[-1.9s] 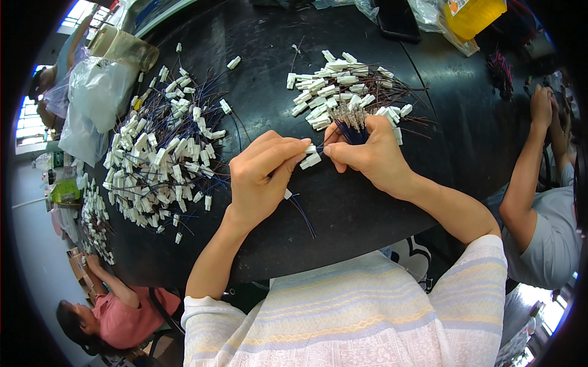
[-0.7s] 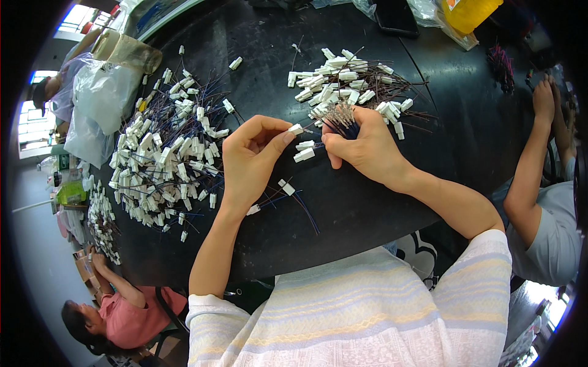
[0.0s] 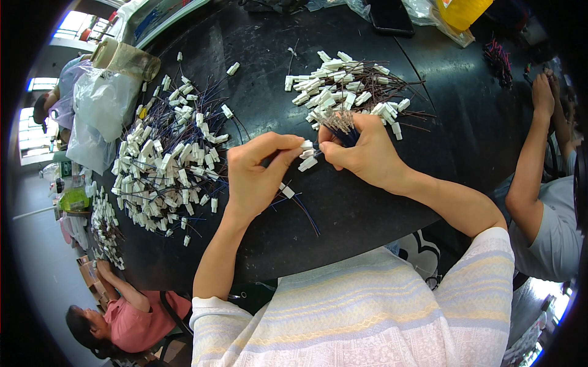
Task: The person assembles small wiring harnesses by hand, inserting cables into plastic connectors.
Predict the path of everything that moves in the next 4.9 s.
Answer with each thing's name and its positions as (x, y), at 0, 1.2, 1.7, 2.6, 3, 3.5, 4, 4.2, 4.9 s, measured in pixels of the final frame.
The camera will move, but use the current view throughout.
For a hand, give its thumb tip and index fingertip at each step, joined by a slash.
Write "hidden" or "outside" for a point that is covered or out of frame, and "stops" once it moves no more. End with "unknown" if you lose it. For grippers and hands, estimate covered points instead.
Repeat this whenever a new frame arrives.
bundle of blue wires with metal terminals: (342, 128) (342, 128) (347, 124) (347, 120) (339, 128) (342, 130) (342, 132) (347, 124) (357, 106)
white connector with wire: (308, 153) (304, 159) (305, 159) (302, 150) (301, 163) (306, 169) hidden hidden hidden
white connector with wire: (306, 145) (304, 154) (304, 154) (302, 146) (302, 159) (306, 164) hidden hidden hidden
white connector with wire: (288, 83) (291, 137) (304, 145) (303, 139) (301, 153) (305, 157) hidden hidden hidden
white connector with wire: hidden (287, 81) (287, 81) (270, 109) (286, 143) (291, 143) (303, 153) (295, 156) hidden
left hand: (295, 150)/(298, 143) (290, 140)/(290, 130) (300, 148)/(304, 138) (273, 108)/(270, 102) (289, 146)/(290, 133) (291, 147)/(291, 136) (308, 154)/(310, 141) (313, 162)/(309, 145) (304, 104)/(300, 96)
right hand: (324, 146)/(325, 145) (325, 149)/(326, 144) (325, 144)/(325, 140) (326, 138)/(327, 137) (324, 146)/(325, 147) (324, 149)/(326, 150) (321, 152)/(322, 150) (322, 143)/(317, 141) (339, 118)/(339, 123)

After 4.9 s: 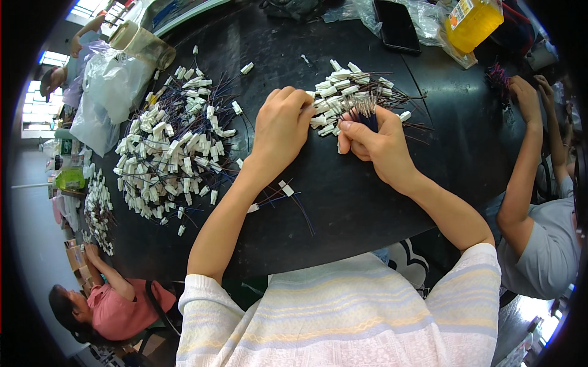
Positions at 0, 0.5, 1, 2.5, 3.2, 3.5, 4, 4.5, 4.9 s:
bundle of blue wires with metal terminals: (364, 113) (355, 139) (357, 139) (353, 129) (353, 138) (357, 128) (357, 130) (357, 129) (351, 138)
white connector with wire: (310, 95) (297, 147) (300, 151) (314, 147) (315, 158) (313, 148) (314, 154) (313, 151) (318, 154)
white connector with wire: hidden hidden hidden (302, 114) (318, 149) (316, 139) (316, 147) (317, 145) (317, 151)
white connector with wire: hidden hidden hidden hidden hidden hidden (306, 130) (310, 138) (321, 144)
left hand: (313, 107)/(310, 99) (302, 155)/(296, 143) (303, 159)/(297, 148) (299, 119)/(299, 112) (315, 151)/(317, 142) (311, 122)/(313, 110) (302, 136)/(304, 126) (303, 144)/(306, 135) (311, 146)/(316, 136)
right hand: (346, 123)/(345, 127) (334, 150)/(336, 146) (333, 151)/(336, 146) (337, 135)/(337, 138) (332, 150)/(334, 146) (337, 142)/(336, 142) (338, 143)/(341, 142) (337, 143)/(339, 143) (333, 148)/(336, 150)

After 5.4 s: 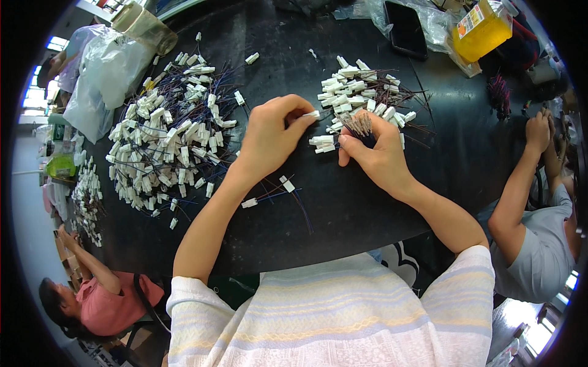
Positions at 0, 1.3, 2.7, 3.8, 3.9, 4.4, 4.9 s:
white connector with wire: (324, 149) (322, 154) (326, 160) stops
white connector with wire: (322, 143) (318, 147) (320, 151) stops
white connector with wire: (311, 115) (327, 131) (324, 140) (321, 138) (319, 141) hidden hidden
white connector with wire: hidden (327, 99) (315, 139) (316, 134) (314, 138) hidden hidden
white connector with wire: hidden hidden hidden (305, 126) (307, 129) (315, 135) (320, 128)
left hand: (311, 121)/(309, 111) (326, 105)/(328, 95) (304, 142)/(312, 134) (298, 127)/(299, 124) (299, 133)/(301, 129) (302, 138)/(309, 133) (329, 100)/(333, 84)

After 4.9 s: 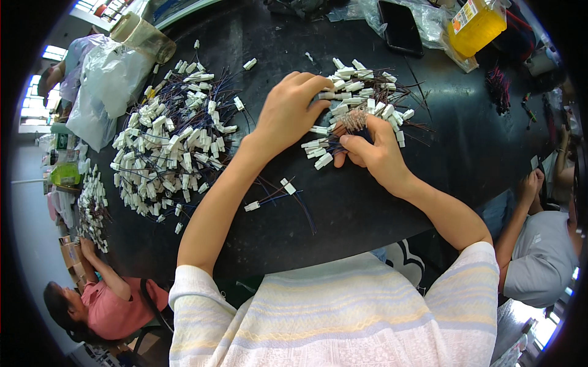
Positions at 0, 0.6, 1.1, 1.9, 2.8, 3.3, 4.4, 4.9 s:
white connector with wire: (323, 161) (319, 153) (319, 154) (322, 156) (320, 152) stops
white connector with wire: (319, 130) (306, 132) (305, 133) hidden hidden hidden hidden hidden
white connector with wire: (326, 95) (306, 111) (305, 112) hidden (320, 133) (322, 133) hidden hidden
white connector with wire: hidden (311, 97) (311, 97) (311, 97) (311, 97) (311, 97) (316, 129) (316, 127)
left hand: (327, 102)/(330, 86) (301, 114)/(302, 107) (299, 116)/(300, 109) unknown
right hand: (344, 136)/(340, 138) (333, 137)/(333, 144) (332, 134)/(332, 138) (333, 139)/(333, 145) (335, 137)/(336, 139) stops

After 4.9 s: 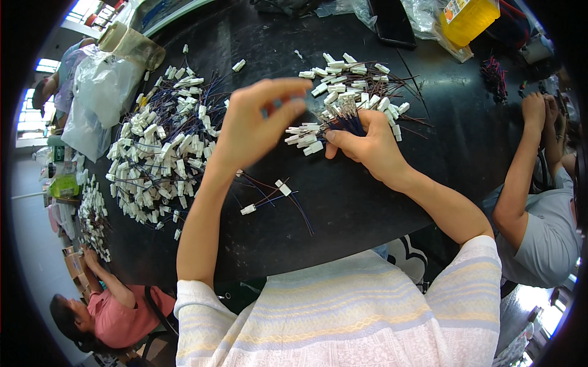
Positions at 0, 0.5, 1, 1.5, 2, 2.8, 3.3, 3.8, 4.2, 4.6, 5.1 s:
bundle of blue wires with metal terminals: (345, 117) (347, 117) (342, 121) (346, 116) (350, 116) (353, 118) (353, 121) (365, 115) (363, 115) (360, 118) (355, 121)
white connector with wire: (307, 74) (303, 112) (302, 117) (306, 127) (310, 130) (305, 135) (314, 136) hidden hidden hidden hidden
white connector with wire: hidden hidden hidden hidden hidden hidden hidden (294, 116) (296, 118) (298, 119) (311, 130)
left hand: (297, 106)/(305, 88) (297, 120)/(301, 108) (294, 121)/(303, 111) (298, 131)/(307, 122) (300, 135)/(309, 122) (298, 142)/(307, 130) (303, 138)/(314, 128) (292, 124)/(297, 112) unknown

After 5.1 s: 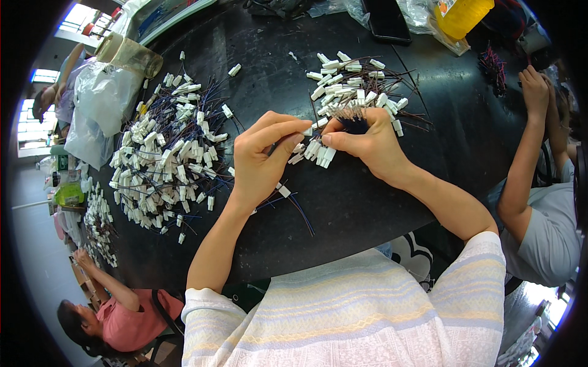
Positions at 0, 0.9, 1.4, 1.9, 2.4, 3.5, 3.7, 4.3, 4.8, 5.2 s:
bundle of blue wires with metal terminals: (352, 120) (351, 108) (304, 125) (260, 137) (267, 134) (289, 130) (309, 110) (318, 131) (318, 152) (335, 151)
white connector with wire: hidden (261, 104) (226, 144) (230, 156) (243, 155) (206, 171) (182, 181) (100, 150) hidden hidden
left hand: (300, 138)/(309, 123) (256, 107)/(266, 97) (219, 153)/(227, 136) (229, 163)/(227, 148) (244, 168)/(242, 153) (222, 174)/(221, 160) (198, 180)/(194, 165) (102, 166)/(97, 146) (121, 133)/(126, 117) (315, 97)/(312, 85)
right hand: (326, 139)/(325, 137) (329, 129)/(328, 128) (287, 147)/(291, 143) (250, 156)/(249, 146) (248, 159)/(250, 149) (266, 145)/(256, 146) (287, 119)/(278, 121) (308, 138)/(304, 141) (307, 158)/(304, 154) (317, 169)/(319, 165)

